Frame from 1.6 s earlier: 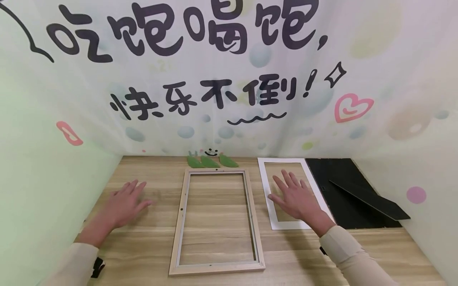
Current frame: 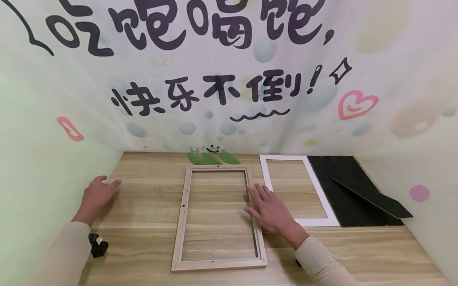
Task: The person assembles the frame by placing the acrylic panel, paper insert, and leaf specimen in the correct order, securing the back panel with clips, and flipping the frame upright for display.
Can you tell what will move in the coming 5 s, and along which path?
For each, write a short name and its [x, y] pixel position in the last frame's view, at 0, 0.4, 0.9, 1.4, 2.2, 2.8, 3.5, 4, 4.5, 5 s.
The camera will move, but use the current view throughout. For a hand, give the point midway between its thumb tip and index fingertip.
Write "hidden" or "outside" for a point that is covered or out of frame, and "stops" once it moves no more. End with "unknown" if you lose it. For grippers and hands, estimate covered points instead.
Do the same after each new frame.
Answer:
left hand: [111, 179] [111, 181] [113, 186] [118, 194] [115, 193] [118, 196] [116, 189] [114, 184] [113, 184] [113, 179]

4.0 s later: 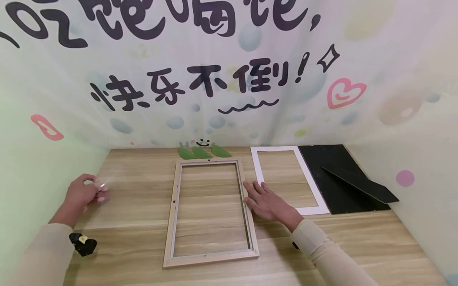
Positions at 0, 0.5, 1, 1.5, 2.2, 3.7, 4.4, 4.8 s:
clear acrylic panel: [128, 188] [129, 188] [131, 187] [142, 184] [168, 187] [205, 202] [209, 204] [211, 205]
left hand: [100, 183] [98, 184] [97, 179] [113, 177] [136, 186] [171, 199] [177, 203] [179, 204]

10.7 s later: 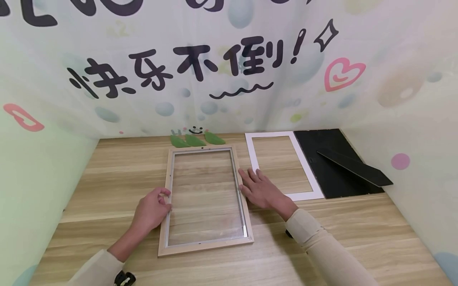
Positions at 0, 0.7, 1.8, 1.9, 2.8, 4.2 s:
left hand: [170, 201] [168, 196] [168, 188] [168, 189] [169, 189] [171, 191]

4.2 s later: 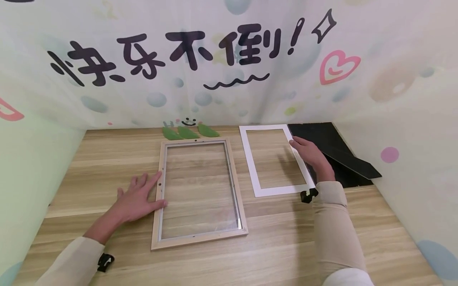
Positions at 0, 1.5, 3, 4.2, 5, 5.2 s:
white paper mat insert: [276, 159] [275, 159] [267, 159] [268, 153] [270, 142] [270, 139]
right hand: [290, 138] [296, 147] [290, 155] [292, 145] [296, 133] [297, 130]

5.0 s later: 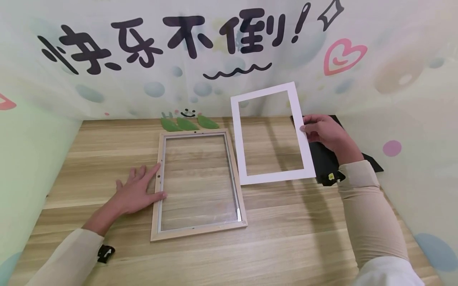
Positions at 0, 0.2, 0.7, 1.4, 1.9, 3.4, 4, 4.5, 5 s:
white paper mat insert: [271, 135] [271, 132] [266, 125] [242, 134] [233, 145] [206, 175] [200, 178] stops
right hand: [299, 126] [299, 123] [297, 120] [274, 129] [263, 137] [234, 161] [230, 166] stops

